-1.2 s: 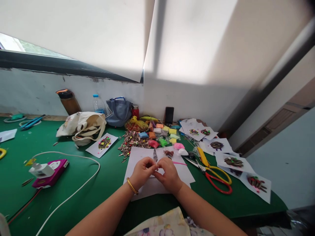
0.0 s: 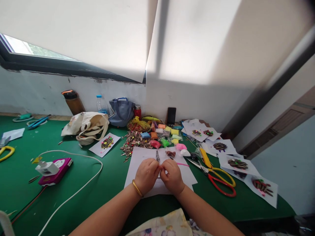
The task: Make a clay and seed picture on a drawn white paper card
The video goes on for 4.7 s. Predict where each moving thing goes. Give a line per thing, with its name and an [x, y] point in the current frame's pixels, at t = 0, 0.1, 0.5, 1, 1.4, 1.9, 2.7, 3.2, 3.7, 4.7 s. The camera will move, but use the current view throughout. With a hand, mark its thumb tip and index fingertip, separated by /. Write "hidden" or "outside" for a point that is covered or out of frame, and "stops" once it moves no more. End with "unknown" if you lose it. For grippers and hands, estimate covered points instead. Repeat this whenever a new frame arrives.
clear plastic packet of dark clay: [158, 158] [158, 158] [158, 158] [162, 158] [163, 161] [163, 162] [160, 163] [158, 161] [157, 163] [164, 161]
left hand: [160, 166]/[158, 171] [159, 166]/[158, 171] [160, 167]/[158, 172] [155, 159]/[149, 160] [155, 159]/[155, 160] [159, 165]/[160, 159] [158, 167]/[159, 161] [155, 163]/[157, 159] [158, 165]/[159, 162] [155, 161]/[156, 159]
right hand: [162, 167]/[161, 172] [162, 167]/[161, 171] [165, 166]/[164, 170] [160, 167]/[167, 151] [162, 165]/[164, 156] [162, 164]/[161, 159] [163, 165]/[160, 166] [163, 163]/[162, 160] [162, 164]/[160, 162] [164, 162]/[164, 160]

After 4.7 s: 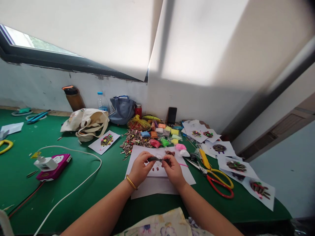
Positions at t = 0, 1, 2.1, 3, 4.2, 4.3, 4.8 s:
piece of dark clay: [152, 159] [150, 157] [153, 157] [156, 163] [144, 154] [146, 157] [147, 155]
left hand: [154, 160]/[156, 158] [153, 157]/[154, 157] [153, 158]/[155, 154] [158, 165]/[161, 160] [150, 155]/[148, 152] [147, 155]/[148, 151] [151, 155]/[149, 154]

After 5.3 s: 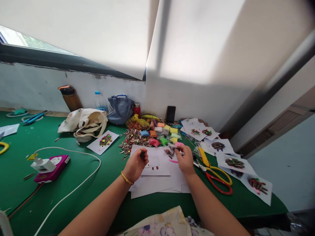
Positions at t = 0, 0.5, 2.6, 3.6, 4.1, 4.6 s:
piece of dark clay: [143, 155] [145, 154] hidden [156, 158] [156, 158] [145, 149]
left hand: [144, 150]/[145, 151] [146, 149]/[149, 147] [149, 149]/[154, 141] [141, 142]/[158, 142] [158, 162]/[158, 153] [146, 149]/[145, 147]
right hand: [177, 150]/[177, 147] [173, 144]/[176, 143] [139, 200]/[131, 168] [154, 164]/[155, 148] [156, 162]/[155, 155] [165, 166]/[161, 162]

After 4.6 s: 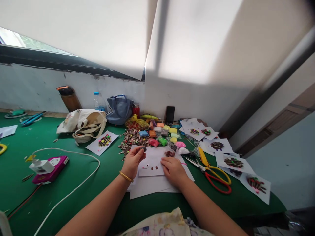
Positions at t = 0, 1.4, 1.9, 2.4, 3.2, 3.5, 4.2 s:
piece of dark clay: [144, 149] [155, 160] stops
left hand: [145, 150]/[144, 147] [155, 161]/[157, 159] [157, 163]/[158, 162] [157, 163]/[159, 162] [158, 166]/[159, 156] [157, 164]/[159, 161] [158, 165]/[158, 156]
right hand: [165, 166]/[160, 163] [154, 167]/[154, 160] [156, 165]/[155, 166] [156, 165]/[155, 164] [156, 166]/[154, 165] [155, 166]/[153, 162] [157, 165]/[155, 164]

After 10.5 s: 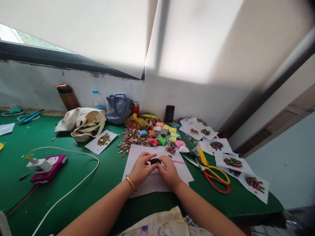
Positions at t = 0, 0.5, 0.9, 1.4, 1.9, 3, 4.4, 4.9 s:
left hand: [157, 163]/[157, 155] [155, 161]/[157, 157] [155, 161]/[156, 156] [154, 161]/[155, 161] [154, 161]/[154, 161] [156, 163]/[156, 156] [154, 160]/[155, 160] [154, 161]/[155, 161]

